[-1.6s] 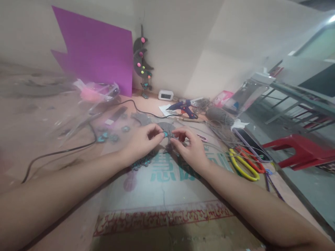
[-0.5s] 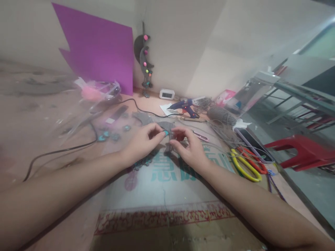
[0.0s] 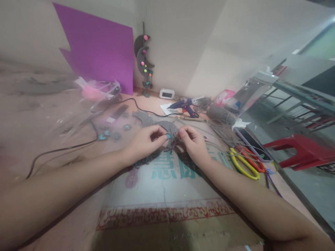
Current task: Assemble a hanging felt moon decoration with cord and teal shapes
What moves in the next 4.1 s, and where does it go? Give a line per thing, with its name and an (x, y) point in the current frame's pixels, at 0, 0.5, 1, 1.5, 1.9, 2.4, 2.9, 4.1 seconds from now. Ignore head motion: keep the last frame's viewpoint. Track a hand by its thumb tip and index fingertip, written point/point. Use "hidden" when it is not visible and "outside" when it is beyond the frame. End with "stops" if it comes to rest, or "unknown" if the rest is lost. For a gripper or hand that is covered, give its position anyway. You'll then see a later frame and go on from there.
right hand: (179, 130)/(179, 137) (177, 133)/(176, 133) (172, 137)/(172, 136) (173, 138)/(172, 137) (171, 139)/(176, 128) (172, 136)/(171, 141) (176, 133)/(175, 138) (174, 134)/(174, 138)

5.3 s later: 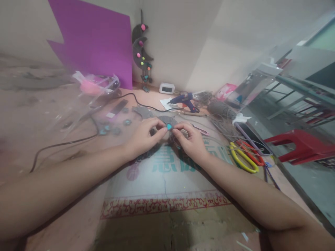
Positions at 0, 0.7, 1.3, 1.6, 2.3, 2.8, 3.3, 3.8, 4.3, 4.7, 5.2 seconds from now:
left hand: (167, 128)/(164, 132) (169, 129)/(163, 135) (168, 129)/(163, 135) (168, 131)/(165, 133) (167, 129)/(166, 132) (168, 129)/(167, 134) (169, 131)/(166, 135) (164, 122)/(159, 128) (166, 129)/(166, 132) (163, 129)/(162, 131) (160, 130)/(161, 130)
right hand: (173, 130)/(172, 133) (173, 130)/(173, 131) (174, 130)/(171, 131) (174, 130)/(172, 133) (174, 129)/(172, 130) (173, 131)/(172, 132) (173, 131)/(170, 132) (179, 126)/(178, 126) (177, 128)/(177, 128) stops

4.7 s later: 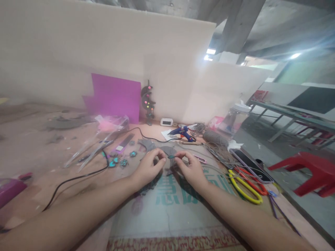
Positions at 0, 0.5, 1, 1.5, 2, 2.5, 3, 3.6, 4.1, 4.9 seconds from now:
teal and gray felt charm: (171, 157) (171, 158) (171, 157) (171, 157) (170, 158) (170, 159) (172, 160) (171, 163) (171, 162) (158, 132)
gray cord: (172, 165) (172, 165) (172, 164) (172, 164) (172, 165) (172, 166) (172, 167) (170, 170) (170, 169) (176, 147)
left hand: (164, 159)/(164, 161) (162, 161)/(163, 161) (163, 157)/(167, 157) (165, 155)/(167, 158) (168, 159)/(165, 166) (169, 161)/(167, 170) (166, 152)/(165, 156) (150, 193)/(149, 178) (144, 174)/(139, 175) (154, 130)/(154, 132)
right hand: (176, 158)/(175, 158) (177, 159)/(175, 159) (177, 158)/(176, 158) (177, 158)/(176, 158) (174, 161)/(173, 161) (174, 161)/(173, 162) (175, 158)/(175, 161) (174, 160)/(174, 163) (174, 159)/(175, 162) (186, 168)/(182, 170)

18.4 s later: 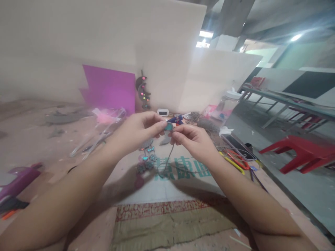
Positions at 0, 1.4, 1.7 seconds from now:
teal and gray felt charm: (169, 128) (161, 133) (163, 144)
gray cord: (170, 155) (169, 160) (161, 166)
left hand: (167, 125)/(165, 129) (158, 134)/(156, 137) (158, 146)/(157, 149)
right hand: (171, 135)/(169, 139) (164, 146)/(161, 146) (160, 152)/(161, 154)

